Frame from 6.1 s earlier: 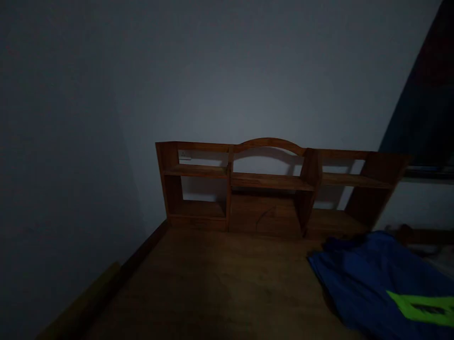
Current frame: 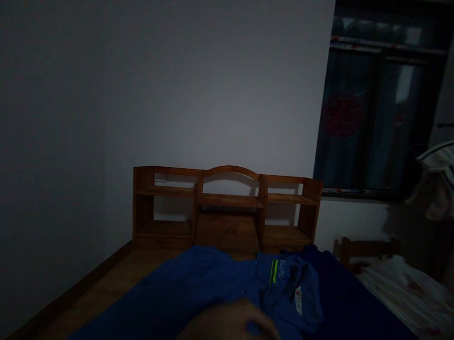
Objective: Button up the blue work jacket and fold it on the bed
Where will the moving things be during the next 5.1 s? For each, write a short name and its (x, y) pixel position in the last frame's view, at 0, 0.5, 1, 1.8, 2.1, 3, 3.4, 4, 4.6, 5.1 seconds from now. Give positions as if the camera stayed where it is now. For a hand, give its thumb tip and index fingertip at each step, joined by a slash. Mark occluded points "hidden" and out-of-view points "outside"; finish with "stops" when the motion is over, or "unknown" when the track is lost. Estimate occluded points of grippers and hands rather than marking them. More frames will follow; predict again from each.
blue work jacket with neon stripes: (216, 288) (212, 289) (210, 296) (215, 292) (218, 291) (211, 306) (212, 307) (210, 316) stops
left hand: (256, 303)/(261, 300) (238, 286)/(248, 288) (249, 301)/(247, 286) (234, 269)/(236, 265) (242, 279)/(240, 269) (241, 286)/(240, 278) (245, 279)/(245, 275) (245, 281)/(243, 278) (243, 278)/(242, 274) (244, 276)/(243, 274)

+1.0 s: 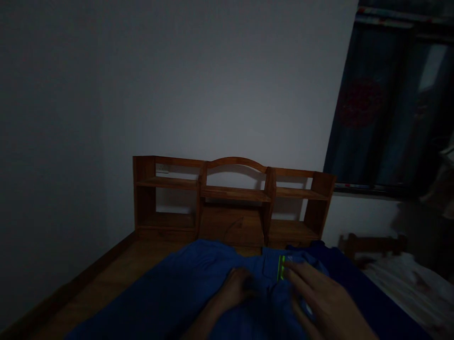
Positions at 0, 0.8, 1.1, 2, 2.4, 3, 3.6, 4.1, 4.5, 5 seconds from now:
blue work jacket with neon stripes: (216, 291) (222, 287) (225, 286) (218, 301) (219, 303) (217, 311) stops
left hand: (257, 297)/(255, 281) (240, 264)/(243, 260) (250, 274)/(247, 264) (248, 281)/(247, 272) (253, 274)/(252, 270) (252, 277)/(251, 273) (250, 273)/(249, 268) stops
right hand: (285, 299)/(276, 272) (265, 265)/(263, 257) (259, 276)/(258, 267) (264, 274)/(261, 270) (257, 274)/(253, 268) (258, 273)/(255, 268) (258, 272)/(256, 268) (258, 270)/(256, 265) (257, 270)/(256, 267) (257, 272)/(255, 270)

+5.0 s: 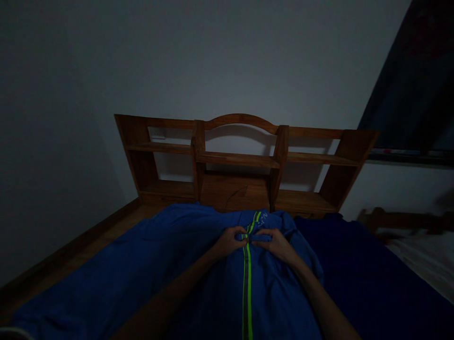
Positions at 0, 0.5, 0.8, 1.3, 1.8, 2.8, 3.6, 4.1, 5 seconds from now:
blue work jacket with neon stripes: (209, 275) (209, 272) (207, 260) (207, 246) (213, 241) (206, 273) (202, 279) stops
left hand: (247, 240)/(249, 236) (250, 242)/(249, 235) (249, 239)/(249, 236) (246, 238)/(245, 233) (225, 216)/(224, 222) (217, 235)/(218, 231) (216, 239)/(216, 237) (216, 238)/(217, 236) (219, 241)/(220, 234)
right hand: (254, 242)/(253, 239) (256, 239)/(253, 238) (256, 238)/(255, 240) (257, 237)/(257, 235) (255, 236)/(253, 234) (241, 234)/(240, 217) (223, 237)/(222, 234) (224, 238)/(223, 234) (221, 235)/(223, 234)

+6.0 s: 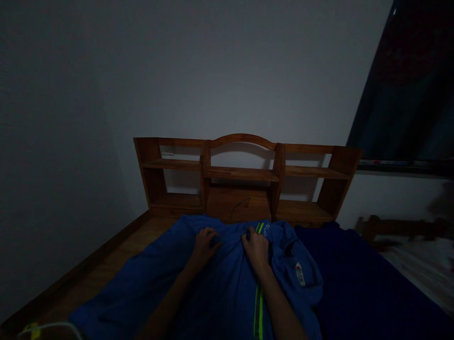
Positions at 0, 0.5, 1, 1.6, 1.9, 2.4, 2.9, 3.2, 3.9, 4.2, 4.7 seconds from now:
left hand: (220, 242)/(220, 235) (217, 239)/(214, 239) (222, 245)/(223, 241) (223, 242)/(223, 240) (223, 245)/(224, 243) (224, 246)/(224, 243) (223, 245)/(223, 241) (224, 250)/(225, 246) (220, 246)/(221, 241) (223, 248)/(222, 240) (222, 244)/(223, 240)
right hand: (248, 233)/(249, 233) (232, 244)/(228, 229) (228, 244)/(226, 235) (228, 245)/(227, 240) stops

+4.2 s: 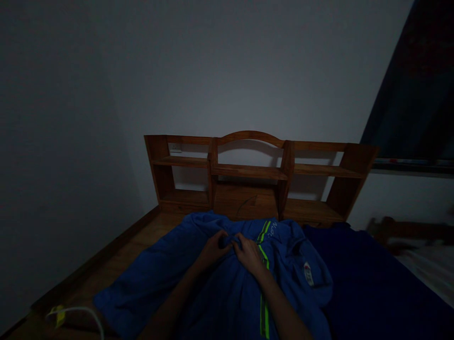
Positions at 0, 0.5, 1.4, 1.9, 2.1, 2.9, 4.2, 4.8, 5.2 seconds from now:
blue work jacket with neon stripes: (225, 278) (225, 278) (232, 272) (229, 279) stops
left hand: (230, 245)/(229, 237) (229, 241)/(230, 237) (230, 232)/(225, 230) (226, 239)/(227, 234) (226, 238)/(225, 235) stops
right hand: (236, 242)/(234, 239) (236, 242)/(234, 239) (256, 230)/(259, 230) (246, 235)/(248, 222) (235, 242)/(234, 228) (235, 240)/(234, 235) stops

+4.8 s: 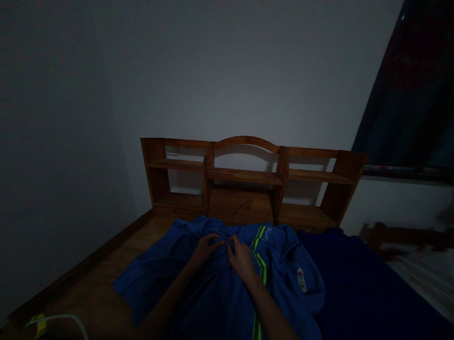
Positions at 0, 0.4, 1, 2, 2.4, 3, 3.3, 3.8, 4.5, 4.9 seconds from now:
left hand: (223, 242)/(224, 240) (223, 242)/(225, 239) (225, 244)/(225, 240) (225, 242)/(224, 239) (225, 242)/(225, 240) (223, 239)/(222, 237) (224, 238)/(220, 239) (219, 246)/(217, 240) (210, 233)/(208, 232) (216, 236)/(215, 232)
right hand: (230, 244)/(229, 241) (230, 244)/(229, 240) (231, 242)/(230, 240) (230, 245)/(228, 241) (230, 246)/(229, 242) (229, 244)/(229, 234) (233, 241)/(232, 237) (247, 238)/(249, 239) (230, 249)/(224, 234) (223, 248)/(226, 234)

